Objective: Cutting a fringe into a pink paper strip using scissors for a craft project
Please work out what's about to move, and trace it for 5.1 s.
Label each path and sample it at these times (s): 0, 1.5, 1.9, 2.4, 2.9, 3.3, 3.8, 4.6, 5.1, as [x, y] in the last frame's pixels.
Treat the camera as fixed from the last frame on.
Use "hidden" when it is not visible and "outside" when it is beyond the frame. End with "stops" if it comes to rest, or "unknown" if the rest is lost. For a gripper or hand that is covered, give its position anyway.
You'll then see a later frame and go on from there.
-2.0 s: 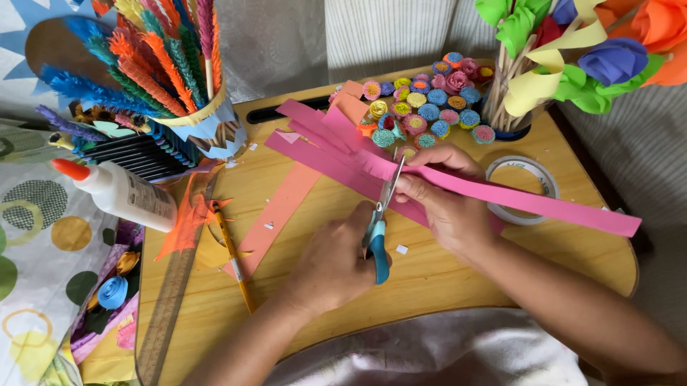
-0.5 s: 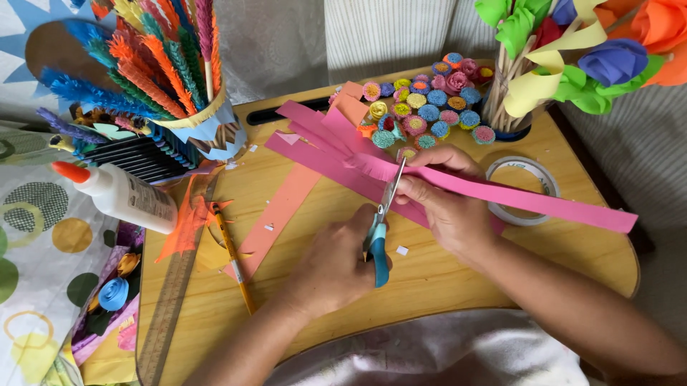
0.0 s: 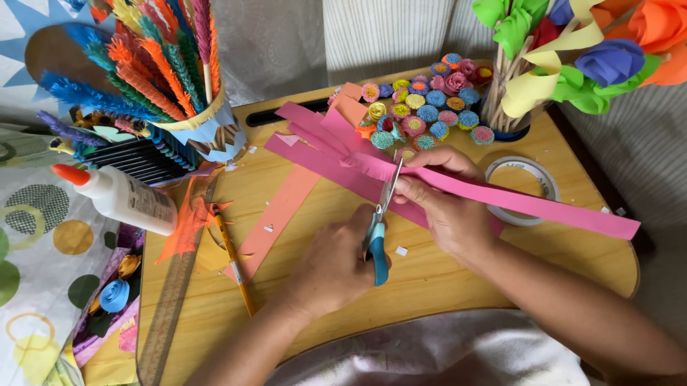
long pink paper strip: [493, 196] [494, 198] [486, 193] [479, 184] [485, 193] [488, 197] stops

